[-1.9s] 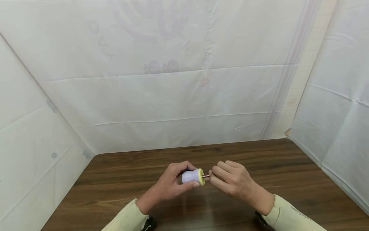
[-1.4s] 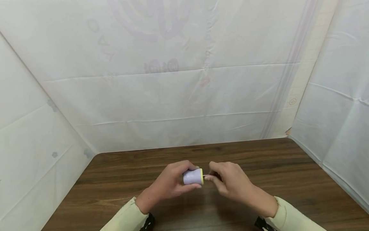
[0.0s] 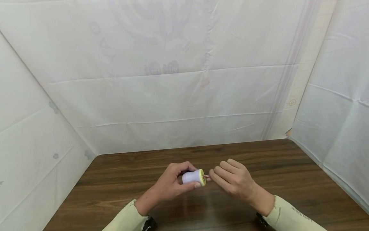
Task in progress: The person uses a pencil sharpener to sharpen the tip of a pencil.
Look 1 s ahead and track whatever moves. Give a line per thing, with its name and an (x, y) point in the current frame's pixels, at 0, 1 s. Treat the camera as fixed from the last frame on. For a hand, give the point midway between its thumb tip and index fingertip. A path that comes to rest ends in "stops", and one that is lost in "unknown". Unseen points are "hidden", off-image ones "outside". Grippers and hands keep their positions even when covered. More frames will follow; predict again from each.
lavender pencil sharpener with yellow cap: (194, 178) (197, 184)
shiny pink pencil: (208, 176) (208, 184)
left hand: (195, 181) (197, 188)
right hand: (205, 176) (207, 190)

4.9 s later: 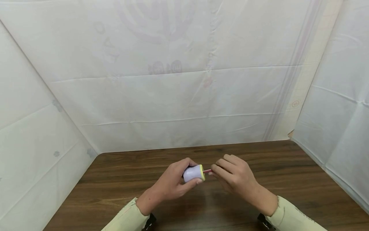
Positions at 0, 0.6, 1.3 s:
lavender pencil sharpener with yellow cap: (194, 173) (194, 179) (197, 184)
shiny pink pencil: (209, 171) (209, 178) (209, 183)
left hand: (195, 176) (195, 182) (197, 188)
right hand: (206, 171) (207, 180) (208, 187)

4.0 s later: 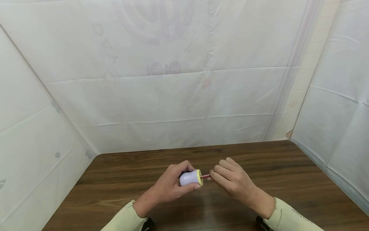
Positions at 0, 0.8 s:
right hand: (205, 176) (207, 186)

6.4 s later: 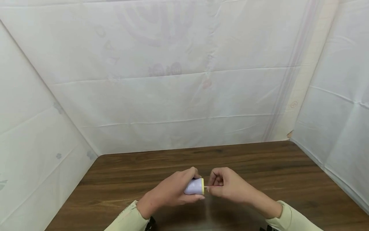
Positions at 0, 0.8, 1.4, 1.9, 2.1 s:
shiny pink pencil: (214, 187) (206, 184) (210, 186) (215, 185) (212, 178)
right hand: (205, 190) (204, 185) (206, 192) (203, 189) (200, 182)

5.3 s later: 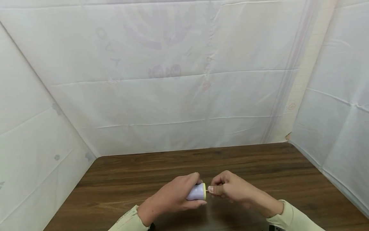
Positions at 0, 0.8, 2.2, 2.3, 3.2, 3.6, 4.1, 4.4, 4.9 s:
lavender pencil sharpener with yellow cap: (197, 192) (192, 183) (193, 187) (192, 184) (195, 188) (200, 195) (192, 183) (194, 185) (197, 190)
shiny pink pencil: (208, 191) (206, 180) (212, 184) (211, 180) (212, 186) (209, 184) (206, 180) (207, 184) (211, 187)
left hand: (198, 195) (195, 185) (195, 190) (194, 187) (196, 192) (198, 198) (195, 186) (197, 188) (198, 194)
right hand: (207, 194) (202, 180) (202, 189) (201, 185) (206, 189) (209, 196) (201, 182) (206, 182) (205, 193)

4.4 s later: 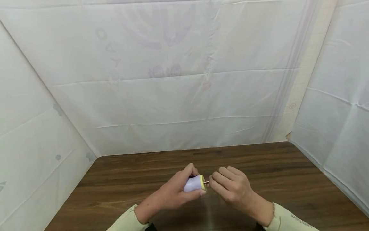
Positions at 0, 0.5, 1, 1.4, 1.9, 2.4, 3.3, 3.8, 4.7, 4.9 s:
lavender pencil sharpener with yellow cap: (195, 184) (197, 189) (198, 190) (195, 180) (195, 184) (200, 191) (196, 184) (200, 190) (195, 185) (195, 186)
shiny pink pencil: (208, 182) (212, 186) (216, 189) (207, 176) (208, 183) (211, 189) (209, 183) stops
left hand: (197, 187) (199, 193) (199, 194) (197, 181) (197, 189) (200, 195) (198, 187) (198, 195) (196, 189) (196, 190)
right hand: (207, 181) (205, 192) (206, 194) (203, 176) (203, 184) (207, 193) (210, 183) (209, 193) (208, 187) (207, 190)

